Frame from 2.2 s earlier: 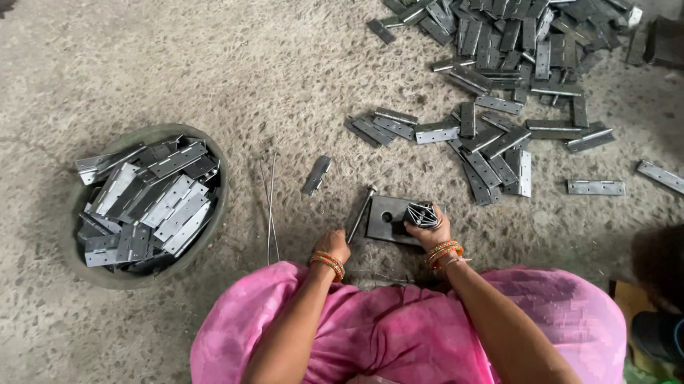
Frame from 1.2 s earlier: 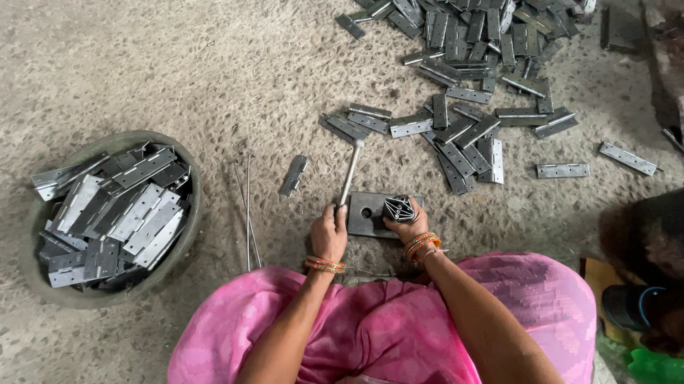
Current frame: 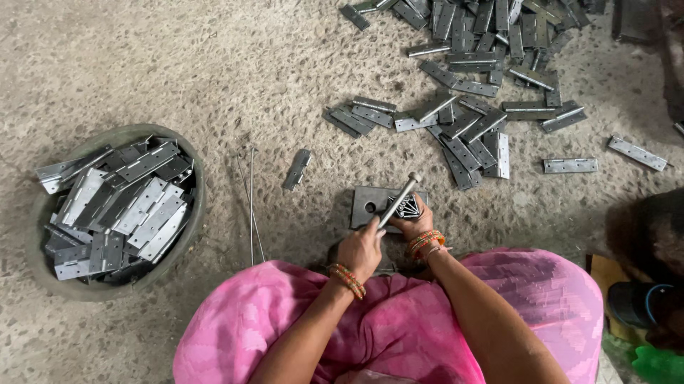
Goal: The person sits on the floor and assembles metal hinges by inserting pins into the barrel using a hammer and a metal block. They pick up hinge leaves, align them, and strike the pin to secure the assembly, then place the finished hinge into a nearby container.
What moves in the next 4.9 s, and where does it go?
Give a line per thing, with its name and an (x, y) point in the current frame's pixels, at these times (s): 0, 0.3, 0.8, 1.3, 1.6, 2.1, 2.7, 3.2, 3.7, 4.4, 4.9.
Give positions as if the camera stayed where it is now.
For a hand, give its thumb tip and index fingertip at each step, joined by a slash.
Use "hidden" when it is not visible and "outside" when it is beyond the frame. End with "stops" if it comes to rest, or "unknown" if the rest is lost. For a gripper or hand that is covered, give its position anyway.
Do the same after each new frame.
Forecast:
long steel bolt used as a hammer: (398, 203) (386, 177) (406, 213) (402, 217) (399, 188) (374, 197) (391, 221) (378, 210) (386, 208) (370, 213) (305, 214)
bundle of steel hinges: (406, 207) (400, 207) (396, 206) (394, 208) (395, 208) (393, 209) (386, 214) stops
left hand: (381, 232)/(379, 216) (371, 220)/(367, 204) (389, 235)/(387, 224) (383, 235)/(379, 229) (372, 227)/(371, 211) (358, 222)/(355, 211) (371, 240)/(367, 235) (361, 234)/(357, 230) (367, 236)/(363, 227) (355, 232)/(351, 224) (314, 225)/(308, 225)
right hand: (383, 214)/(394, 196) (381, 213)/(390, 199) (379, 213)/(390, 194) (376, 213)/(387, 193) (374, 214)/(384, 196) (373, 216)/(382, 200) (369, 219)/(380, 199) (371, 217)/(381, 202) (368, 220)/(378, 203) (365, 222)/(375, 204) (371, 218)/(380, 203)

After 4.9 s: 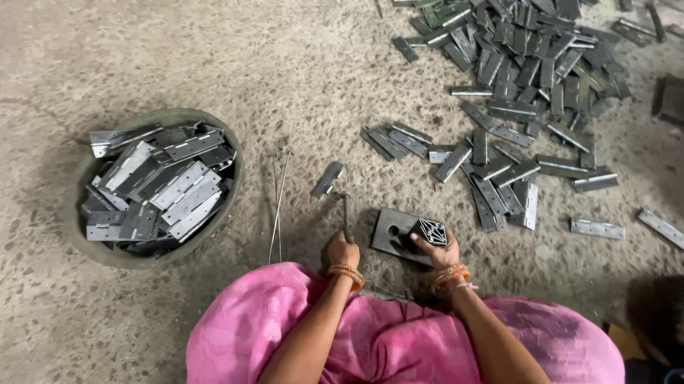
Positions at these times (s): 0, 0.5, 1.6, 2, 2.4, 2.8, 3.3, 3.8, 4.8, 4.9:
long steel bolt used as a hammer: (346, 219) (366, 230) stops
bundle of steel hinges: (430, 231) (426, 228) (385, 240) (385, 262) (389, 261) (399, 263) (420, 282) (590, 321) hidden hidden
left hand: (354, 231)/(346, 230) (429, 227)/(418, 221) (393, 240)/(389, 237) (383, 258)/(385, 263) (386, 259)/(388, 263) (390, 259)/(392, 258) (400, 277)/(407, 273) (386, 257)/(394, 260) (392, 267)/(392, 267) (392, 266)/(393, 265)
right hand: (414, 234)/(423, 222) (436, 228)/(435, 221) (564, 216)/(564, 211) outside (675, 278)/outside (438, 261)/(448, 260) (443, 283)/(435, 285) (641, 345)/(619, 341) (555, 254)/(568, 240) (504, 245)/(511, 231)

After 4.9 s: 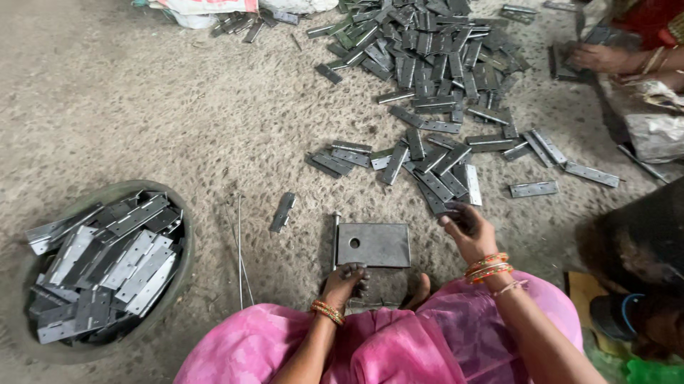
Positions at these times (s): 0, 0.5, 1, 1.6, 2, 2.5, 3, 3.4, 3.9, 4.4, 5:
steel butt hinge: (394, 164) (394, 164) (406, 140) (400, 185) (370, 199) (406, 218) (408, 210) (402, 218) (437, 190) (459, 180) (448, 184)
left hand: (361, 269)/(363, 268) (375, 209)/(374, 207) (412, 151)/(404, 138) (407, 175)/(408, 179) (385, 207)/(379, 203) (421, 218)/(417, 210) (419, 203)/(416, 206) (410, 211)/(404, 209) (441, 199)/(436, 199) (470, 147)/(483, 151) (465, 181)/(464, 173)
right hand: (445, 220)/(448, 206) (438, 194)/(439, 189) (425, 183)/(426, 182) (418, 197)/(421, 195) (411, 214)/(414, 211) (411, 209)/(422, 212) (418, 200)/(425, 197) (423, 204)/(421, 200) (453, 170)/(456, 167) (481, 154)/(482, 153) (468, 162)/(465, 165)

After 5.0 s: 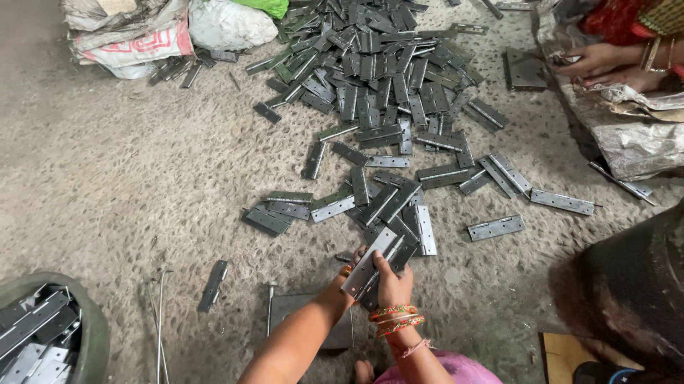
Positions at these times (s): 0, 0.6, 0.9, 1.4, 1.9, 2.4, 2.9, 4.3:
steel butt hinge: (375, 265) (370, 275) (369, 277) (367, 283) (362, 284) (360, 287) (353, 293) (367, 279)
steel butt hinge: hidden (317, 271) (317, 268) (306, 286) (300, 291) (315, 303) (319, 280) (362, 271)
left hand: (390, 267)/(390, 254) (312, 290)/(304, 280) (310, 280)/(308, 280) (298, 315)/(291, 301) (298, 321)/(285, 304) (306, 315)/(292, 306) (299, 292)/(306, 287) (364, 325)/(352, 318)
right hand: (379, 254)/(379, 254) (372, 265)/(369, 260) (369, 266)/(368, 263) (366, 272)/(367, 269) (363, 275)/(363, 271) (360, 276)/(362, 274) (348, 266)/(347, 275) (359, 259)/(378, 253)

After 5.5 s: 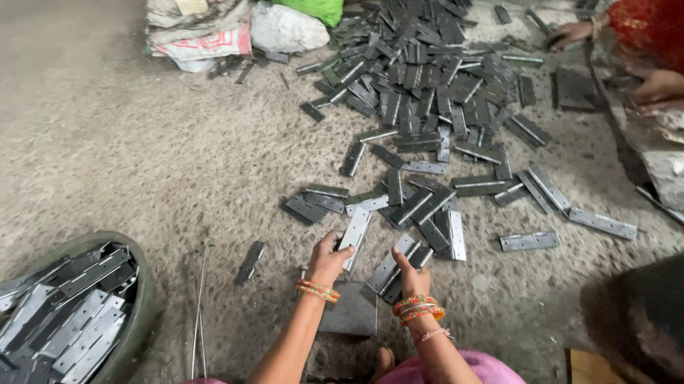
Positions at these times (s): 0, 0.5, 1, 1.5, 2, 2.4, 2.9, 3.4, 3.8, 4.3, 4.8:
steel butt hinge: (399, 273) (394, 269) (440, 259) (440, 259) (426, 262) (428, 268) (425, 273) (432, 286) (435, 296) (428, 299) (431, 353)
steel butt hinge: (397, 268) (393, 265) (439, 252) (439, 252) (427, 255) (431, 263) (426, 269) (432, 281) (435, 291) (427, 295) (430, 349)
steel butt hinge: (354, 237) (402, 258) (461, 241) (461, 240) (439, 247) (437, 259) (428, 271) (430, 288) (431, 302) (418, 311) (416, 380)
steel butt hinge: (433, 235) (433, 235) hidden hidden hidden (379, 251) (336, 278) (331, 283) (326, 284) (322, 313) (255, 367)
left hand: (352, 251)/(348, 240) (358, 262)/(360, 261) (431, 232)/(450, 238) (441, 225)/(451, 230) (425, 237)/(430, 237) (372, 260)/(378, 262) (329, 301)/(321, 290) (322, 310)/(315, 299) (316, 312)/(308, 297) (308, 341)/(305, 327) outside
right hand: (397, 250)/(400, 259) (392, 253)/(393, 251) (471, 239)/(449, 237) (464, 238)/(446, 237) (445, 241)/(438, 241) (433, 250)/(437, 248) (428, 258)/(431, 257) (429, 271)/(431, 284) (429, 276)/(429, 283) (414, 263)/(416, 269) (417, 321)/(417, 323)

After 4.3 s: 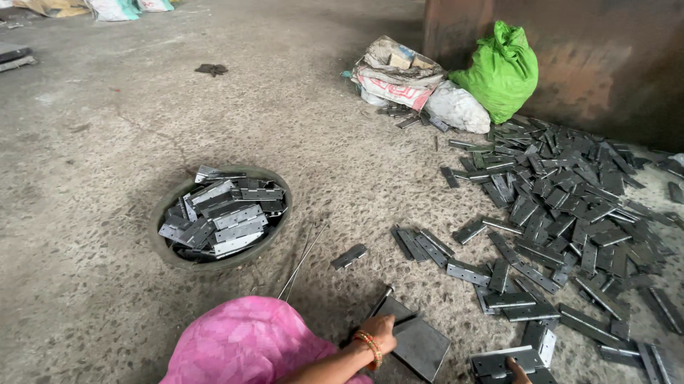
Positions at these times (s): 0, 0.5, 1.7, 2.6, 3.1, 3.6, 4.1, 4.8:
steel butt hinge: (508, 369) outside (437, 372) (407, 316) (398, 331) (393, 333) (397, 330) (400, 329)
steel butt hinge: (509, 366) outside (438, 368) (408, 315) (400, 328) (394, 329) (399, 327) (401, 326)
steel butt hinge: (510, 364) outside (439, 364) (409, 313) (402, 325) (396, 326) (399, 323) (403, 323)
steel butt hinge: (402, 324) (327, 329) (363, 318) (387, 293) (390, 300) (388, 295) (387, 304) (396, 300)
left hand: (390, 333)/(391, 323) (326, 341)/(326, 330) (361, 339)/(358, 326) (395, 313)/(383, 308) (384, 308)/(375, 306) (381, 305)/(375, 306) (382, 304)/(383, 306) (386, 329)/(383, 319)
right hand: (512, 333)/(507, 340) (503, 372)/(497, 377) (440, 347)/(434, 341) (402, 284)/(397, 298) (399, 320)/(396, 324) (396, 321)/(394, 321) (397, 321)/(397, 319) (422, 315)/(402, 314)

